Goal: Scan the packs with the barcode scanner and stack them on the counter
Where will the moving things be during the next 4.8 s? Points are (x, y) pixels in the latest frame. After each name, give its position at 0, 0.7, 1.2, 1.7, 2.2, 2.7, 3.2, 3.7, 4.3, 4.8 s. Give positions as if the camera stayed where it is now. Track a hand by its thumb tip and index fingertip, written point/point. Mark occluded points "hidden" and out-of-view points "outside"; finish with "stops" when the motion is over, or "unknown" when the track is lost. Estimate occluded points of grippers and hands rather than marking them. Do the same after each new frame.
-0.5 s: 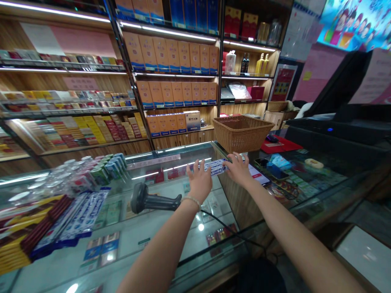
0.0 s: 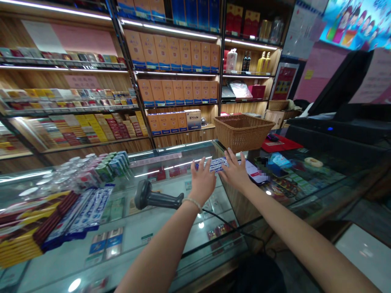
left hand: (215, 175)/(215, 174) (213, 177)/(210, 169) (214, 178)/(209, 166) (204, 172)/(199, 158) (153, 176)/(149, 158) (106, 189)/(108, 176) (92, 198)/(94, 188) (83, 210)/(82, 197) (100, 220)/(93, 210) (104, 227)/(99, 213)
right hand: (219, 172)/(222, 167) (218, 172)/(221, 166) (218, 171)/(219, 159) (210, 168)/(209, 154) (170, 171)/(169, 155) (142, 182)/(145, 168) (139, 188)/(144, 175) (116, 197)/(122, 180) (117, 199)/(106, 191) (118, 198)/(107, 195)

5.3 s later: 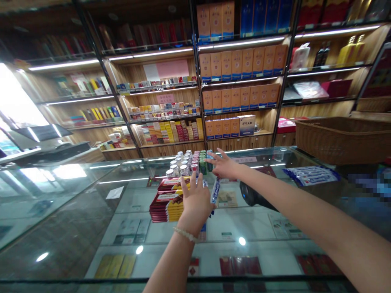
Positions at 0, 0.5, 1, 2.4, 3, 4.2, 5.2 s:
blue and white candy stick pack: (215, 191) (221, 182) (242, 166) (254, 172) (253, 171) (253, 174) (255, 171)
left hand: (214, 204)/(208, 193) (211, 196)/(210, 196) (220, 172)/(219, 174) (234, 173)/(231, 176) (232, 170)/(232, 175) (237, 173)/(236, 176) (236, 176)/(235, 170)
right hand: (217, 175)/(217, 175) (229, 167)/(227, 166) (257, 158)/(257, 161) (262, 172)/(262, 167) (265, 171)/(263, 170) (260, 177)/(260, 170) (258, 178)/(261, 157)

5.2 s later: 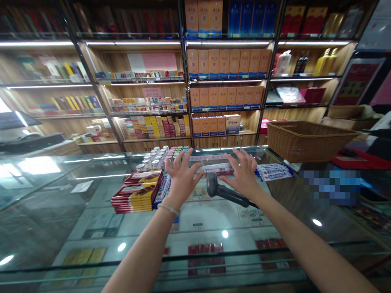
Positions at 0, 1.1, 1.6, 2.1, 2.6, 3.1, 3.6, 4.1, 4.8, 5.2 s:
blue and white candy stick pack: (214, 168) (200, 160) (198, 159) (199, 159) (198, 159) (199, 159) stops
dark gray handheld barcode scanner: (223, 191) (220, 188) (229, 169) (223, 176) (223, 176) (221, 179) (217, 188) (216, 188) (215, 192) (219, 194)
left hand: (201, 173)/(201, 167) (187, 168)/(186, 164) stops
right hand: (221, 174)/(225, 156) (218, 200)/(223, 190) (224, 177)/(223, 172) (217, 188)/(219, 185) (218, 186)/(218, 177) (221, 187)/(221, 177) (218, 194)/(218, 185) (217, 195)/(216, 185) (216, 201)/(214, 190) (212, 205)/(214, 188)

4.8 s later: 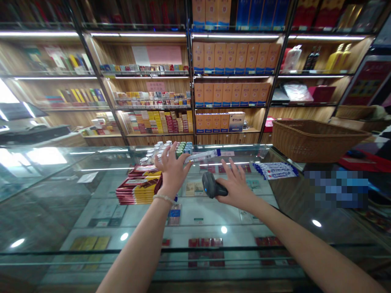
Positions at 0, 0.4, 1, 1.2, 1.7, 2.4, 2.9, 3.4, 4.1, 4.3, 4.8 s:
blue and white candy stick pack: (203, 155) (205, 156) (217, 164) (219, 167) (220, 166) (219, 166) (222, 165) (221, 162) (232, 166) (234, 166) (249, 158)
left hand: (190, 162)/(189, 158) (191, 163)/(190, 158) (206, 170)/(205, 164) (208, 171)/(209, 165) (210, 169)/(210, 166) (208, 167)/(207, 168) (210, 170)/(209, 162) (208, 166)/(207, 161) (219, 173)/(217, 168) (220, 172)/(219, 167) (236, 162)/(236, 160)
right hand: (217, 197)/(216, 186) (213, 201)/(216, 183) (230, 168)/(229, 161) (231, 168)/(229, 163) (231, 166)/(229, 166) (228, 169)/(228, 162) (230, 167)/(230, 162) (232, 164)/(235, 157) (246, 166)/(248, 161) (247, 166)/(249, 161) (263, 157)/(264, 153)

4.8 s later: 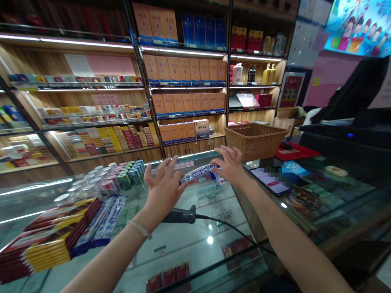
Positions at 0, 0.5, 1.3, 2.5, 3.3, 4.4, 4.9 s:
blue and white candy stick pack: (198, 173) (221, 168) (229, 168) (228, 175) stops
left hand: (183, 181)/(183, 178) (210, 174)/(210, 172) (220, 181)/(223, 178) (223, 184)/(220, 170) (227, 188)/(218, 167) (177, 167)/(170, 147) (137, 182)/(130, 164)
right hand: (212, 169)/(213, 164) (234, 165)/(233, 163) (243, 174)/(243, 171) (240, 179)/(235, 157) (228, 163)/(228, 153) (189, 157)/(188, 143) (164, 168)/(165, 153)

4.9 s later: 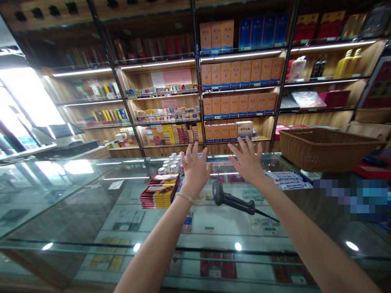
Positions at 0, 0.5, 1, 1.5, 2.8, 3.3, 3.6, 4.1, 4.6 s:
blue and white candy stick pack: (189, 188) (189, 188) (189, 188) (189, 188) (192, 190) (197, 186) (200, 181) (210, 170) (223, 167)
left hand: (210, 163)/(206, 149) (192, 171)/(190, 161) (186, 177)/(185, 172) (187, 185)/(184, 179) (191, 199)/(188, 190) (191, 195)/(190, 192) (190, 189)/(189, 189) (198, 175)/(197, 176) (209, 168)/(207, 169)
right hand: (230, 156)/(230, 145) (225, 166)/(224, 157) (225, 171)/(224, 163) (212, 167)/(211, 159) (197, 181)/(195, 180) (206, 174)/(204, 173) (211, 171)/(210, 170) (224, 165)/(225, 165) (238, 164)/(239, 165)

